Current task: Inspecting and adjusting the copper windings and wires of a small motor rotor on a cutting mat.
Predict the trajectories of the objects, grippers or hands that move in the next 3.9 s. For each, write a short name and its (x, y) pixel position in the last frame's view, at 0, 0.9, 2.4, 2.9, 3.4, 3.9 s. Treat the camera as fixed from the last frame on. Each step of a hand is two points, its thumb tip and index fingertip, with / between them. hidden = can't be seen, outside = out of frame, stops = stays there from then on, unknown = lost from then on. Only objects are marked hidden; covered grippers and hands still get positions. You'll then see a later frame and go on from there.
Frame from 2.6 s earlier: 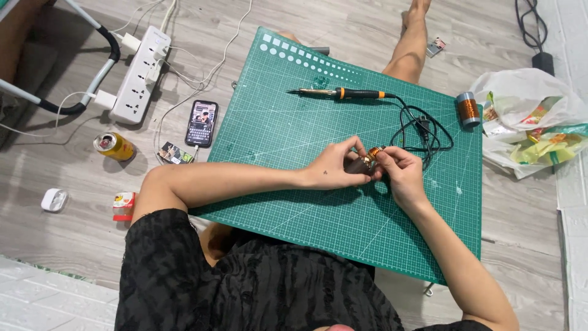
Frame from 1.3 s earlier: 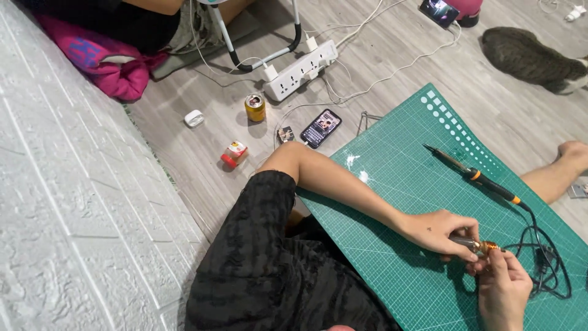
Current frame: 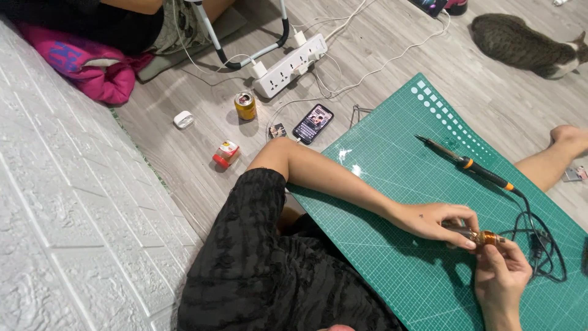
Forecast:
left hand: (468, 245)/(472, 239) (480, 240)/(495, 226) (476, 235)/(494, 228) (472, 253)/(496, 235) (467, 250)/(475, 231) (477, 242)/(486, 233)
right hand: (491, 249)/(495, 240) (487, 239)/(491, 234) (482, 247)/(482, 235) (480, 246)/(481, 237) (482, 247)/(483, 238) (491, 245)/(490, 231)

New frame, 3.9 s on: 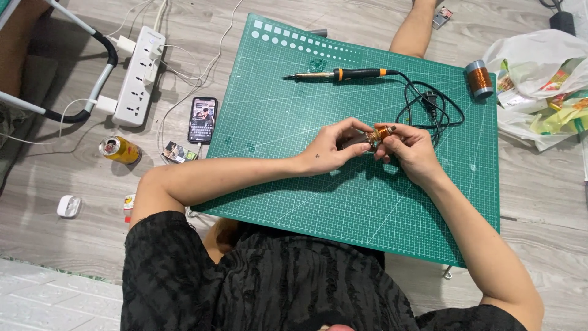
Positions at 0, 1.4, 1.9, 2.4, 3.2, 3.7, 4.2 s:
left hand: (368, 146)/(371, 132) (368, 147)/(371, 125) (369, 146)/(370, 125) (367, 145)/(369, 123) (366, 147)/(369, 124) (367, 153)/(370, 128) (350, 151)/(358, 134)
right hand: (384, 138)/(379, 124) (380, 136)/(375, 115) (382, 134)/(374, 114) (382, 132)/(373, 114) (382, 132)/(372, 115) (390, 133)/(382, 123) (394, 128)/(386, 122)

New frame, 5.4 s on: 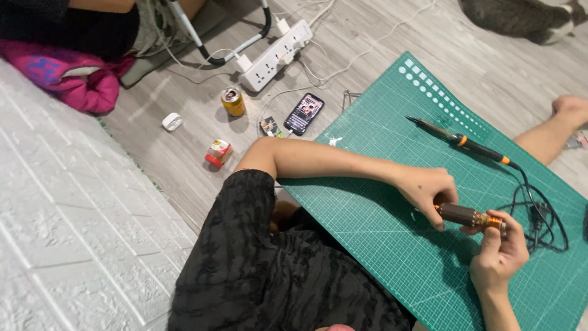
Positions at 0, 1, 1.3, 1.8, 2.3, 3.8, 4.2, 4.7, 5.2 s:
small motor rotor with copper windings: (458, 214) (478, 215) (475, 212) (477, 208) (470, 209) (490, 203) (484, 203) (466, 207) (451, 213)
left hand: (438, 229)/(435, 218) (451, 222)/(441, 204) (450, 219)/(443, 205) (451, 200)/(473, 194) (462, 210)/(488, 196) (458, 199)/(472, 183) (463, 202)/(486, 195) (471, 218)/(489, 208) (461, 229)/(467, 214)
right hand: (491, 226)/(492, 211) (517, 224)/(510, 210) (512, 219)/(504, 207) (511, 217)/(507, 205) (502, 218)/(496, 202) (532, 219)/(522, 209) (518, 216)/(516, 204) (492, 224)/(493, 211) (467, 229)/(473, 216)

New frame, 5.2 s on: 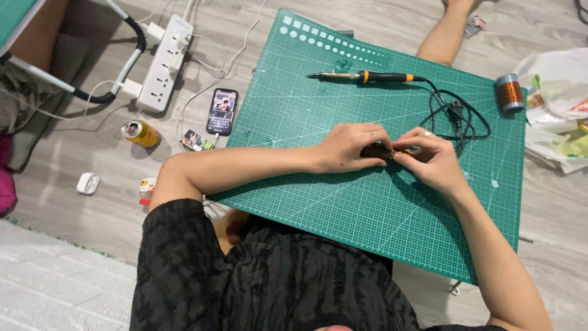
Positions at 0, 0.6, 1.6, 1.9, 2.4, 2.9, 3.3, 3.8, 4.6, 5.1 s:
small motor rotor with copper windings: (375, 152) (382, 155) (391, 155) (382, 147) (381, 149) (375, 146) (375, 147) (374, 144) (370, 133) (367, 124)
left hand: (387, 163)/(387, 148) (387, 164)/(391, 148) (391, 155)/(416, 148) (388, 140)/(413, 134) (387, 142)/(403, 128) (389, 148)/(403, 130) (386, 149)/(402, 133) (384, 147)/(399, 131) (377, 120)/(390, 111) (371, 107)/(386, 100)
right hand: (395, 159)/(395, 145) (400, 155)/(399, 152) (410, 150)/(407, 147) (408, 150)/(404, 146) (398, 151)/(401, 148) (398, 151)/(398, 151) (406, 147)/(406, 149) (415, 145)/(414, 150) (425, 144)/(430, 144) (414, 151)/(416, 141)

